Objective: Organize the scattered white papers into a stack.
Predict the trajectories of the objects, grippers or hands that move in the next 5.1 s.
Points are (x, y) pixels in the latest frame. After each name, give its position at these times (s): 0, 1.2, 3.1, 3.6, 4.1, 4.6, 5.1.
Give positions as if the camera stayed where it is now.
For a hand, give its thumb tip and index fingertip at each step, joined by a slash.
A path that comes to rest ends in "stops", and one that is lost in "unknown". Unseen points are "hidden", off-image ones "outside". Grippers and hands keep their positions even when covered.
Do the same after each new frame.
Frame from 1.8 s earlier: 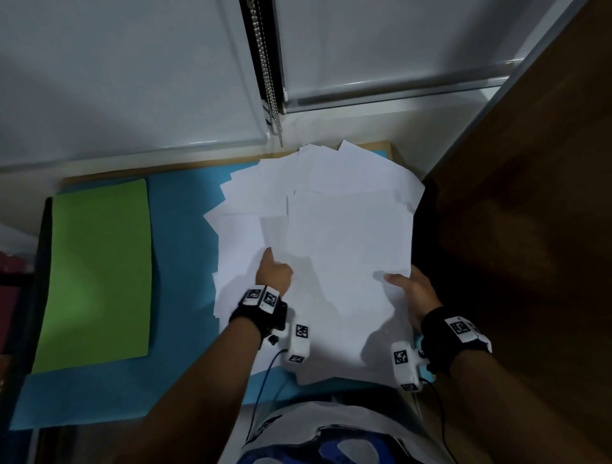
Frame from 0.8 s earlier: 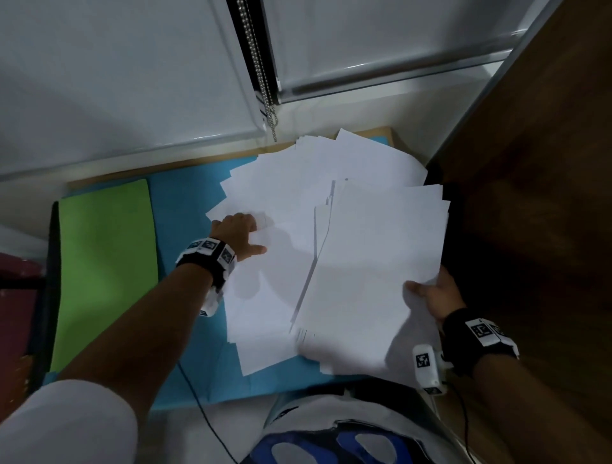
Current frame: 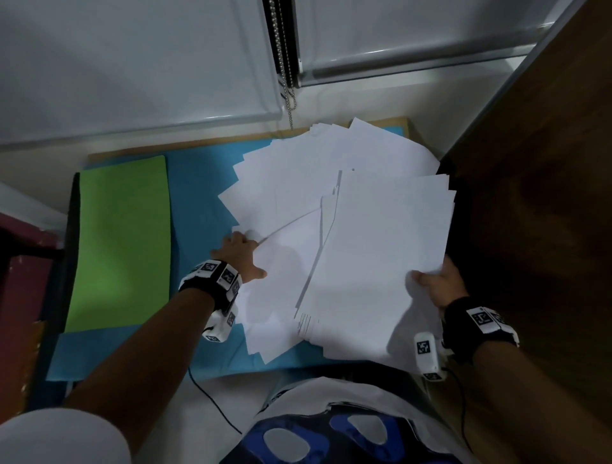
stack of white papers: (378, 268) (360, 253) (368, 270) (361, 267) (358, 265) (377, 270) (371, 279)
left hand: (266, 273)/(254, 248) (305, 265)/(283, 239) unknown
right hand: (410, 274)/(419, 251) (412, 252)/(416, 245) (403, 265)/(422, 246) (404, 267)/(418, 256) (410, 267)/(418, 252) (405, 269)/(419, 255) (415, 282)/(430, 284)

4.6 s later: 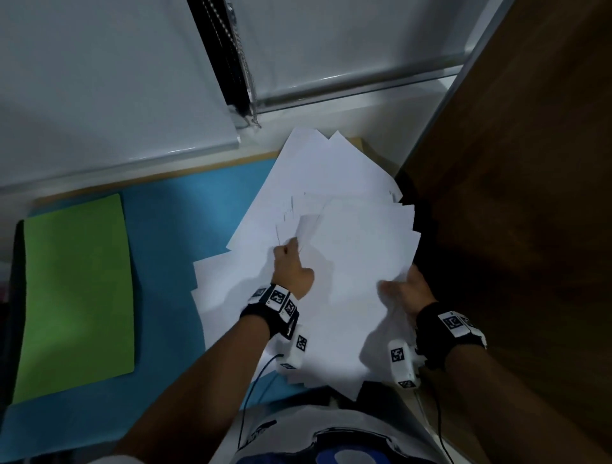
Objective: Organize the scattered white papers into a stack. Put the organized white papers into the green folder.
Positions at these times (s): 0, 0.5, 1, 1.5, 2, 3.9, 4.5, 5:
stack of white papers: (349, 287) (345, 296) (343, 291) (332, 279) (352, 282) (322, 302) (316, 291) (288, 177)
left hand: (307, 270)/(295, 241) (300, 203)/(274, 180) (299, 181)/(302, 173) (274, 227)/(250, 211) (249, 308)/(215, 305) (229, 190)/(231, 165) (268, 279)/(247, 287) (228, 211)/(218, 196)
right hand: (376, 283)/(387, 266) (387, 293)/(402, 294) (385, 293)/(402, 293) (394, 291)/(396, 292) (375, 291)/(393, 275) (366, 286)/(366, 271) (361, 299)/(359, 272) (346, 221)/(358, 218)

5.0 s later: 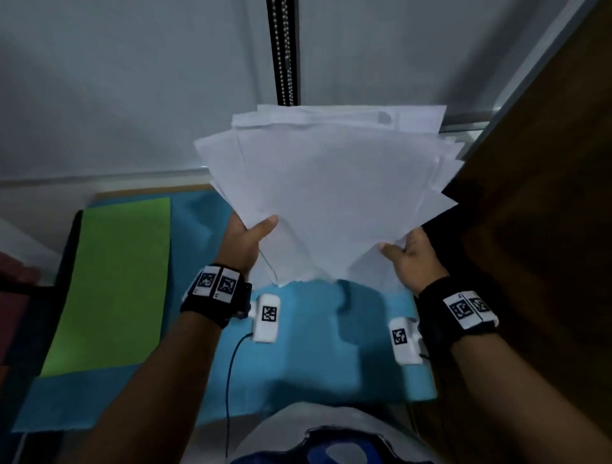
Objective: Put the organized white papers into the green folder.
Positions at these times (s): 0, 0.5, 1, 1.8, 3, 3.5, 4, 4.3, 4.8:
stack of white papers: (330, 196) (332, 205) (332, 194) (331, 211) (345, 211) (349, 210) (357, 200) stops
left hand: (274, 219)/(267, 206) (271, 220)/(242, 176) (267, 198)/(243, 169) (271, 179)/(258, 169) (273, 208)/(267, 206) (282, 216)/(296, 207) (306, 208)/(290, 187) (305, 208)/(283, 178) (307, 200)/(277, 159)
right hand: (377, 242)/(388, 240) (379, 222)/(414, 183) (380, 204)/(408, 173) (382, 202)/(392, 183) (388, 209)/(409, 188) (380, 222)/(388, 213) (401, 209)/(413, 189) (399, 206)/(435, 176) (402, 199)/(457, 150)

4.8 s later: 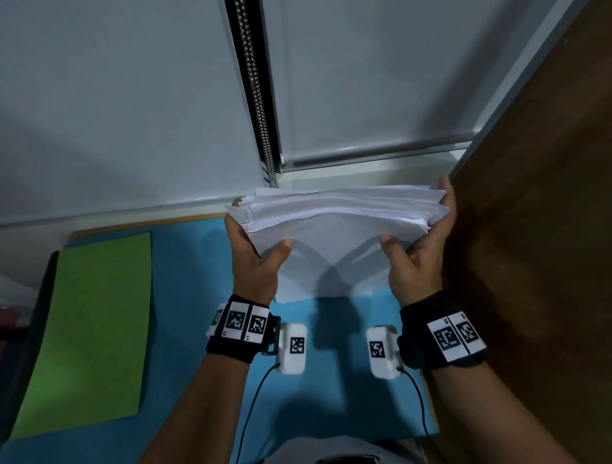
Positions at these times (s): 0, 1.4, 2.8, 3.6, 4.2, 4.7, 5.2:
stack of white papers: (337, 242) (336, 241) (314, 229) (321, 222) (324, 218) (316, 228) (330, 209)
left hand: (287, 241)/(253, 202) (270, 191)/(258, 195) (269, 224)/(246, 202) (265, 176)/(242, 177) (237, 169)/(251, 175) (266, 213)/(238, 181) (282, 210)/(266, 189)
right hand: (386, 236)/(438, 185) (413, 194)/(412, 203) (353, 235)/(367, 210) (367, 201)/(400, 180) (401, 168)/(391, 187) (364, 222)/(384, 185) (377, 208)/(388, 186)

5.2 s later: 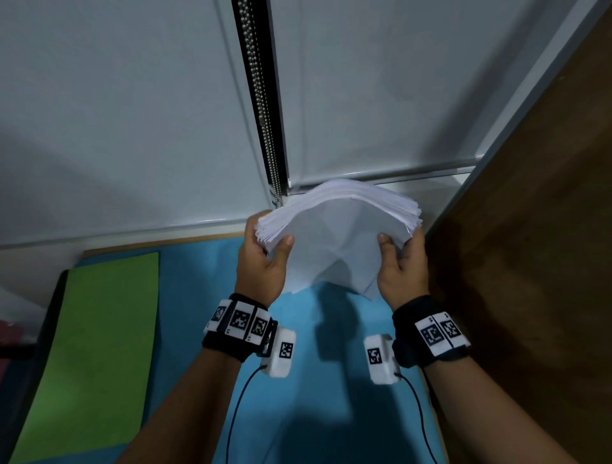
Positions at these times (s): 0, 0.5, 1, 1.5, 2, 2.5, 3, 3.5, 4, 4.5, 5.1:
stack of white papers: (337, 235) (341, 233) (345, 238) (333, 241) (320, 315) (269, 335) (248, 334) (272, 329) (306, 335) (306, 385) (299, 384)
green folder with black spine: (93, 354) (93, 354) (93, 354) (93, 354) (93, 354) (93, 354) (102, 349) (99, 366) (164, 380) (227, 402) (234, 398)
left hand: (289, 235)/(275, 215) (299, 252)/(288, 232) (304, 266)/(299, 262) (304, 285)/(296, 275) (281, 333)/(273, 322) (94, 305)/(104, 301) (85, 308)/(87, 265) (99, 299)/(100, 265) (207, 295)/(207, 268) (242, 295)/(259, 272) (143, 396)/(104, 397)
right hand: (383, 235)/(393, 214) (372, 265)/(390, 236) (374, 265)/(388, 245) (370, 288)/(376, 263) (348, 340)/(354, 318) (300, 350)/(311, 331) (273, 351)/(282, 329) (303, 357)/(304, 328) (341, 372)/(343, 338) (345, 408)/(341, 374) (328, 407)/(350, 381)

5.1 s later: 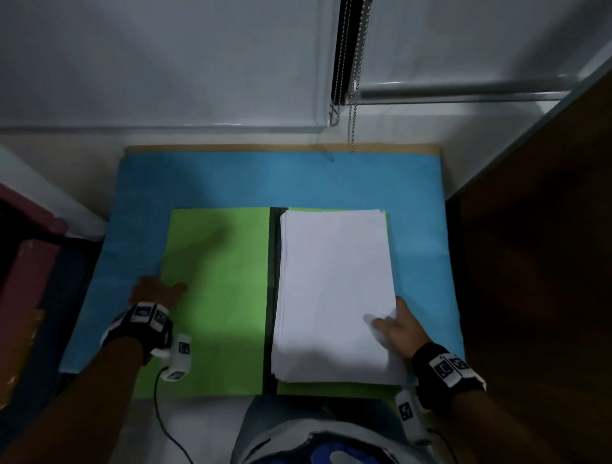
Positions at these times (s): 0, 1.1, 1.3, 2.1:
green folder with black spine: (273, 299) (340, 303) (338, 303) (188, 228)
left hand: (192, 286)/(156, 283) (308, 329)/(317, 296) (308, 332)/(297, 287) (154, 258)/(143, 230)
right hand: (365, 316)/(385, 299) (410, 301)/(388, 315) (400, 337)/(381, 334) (236, 259)/(240, 245)

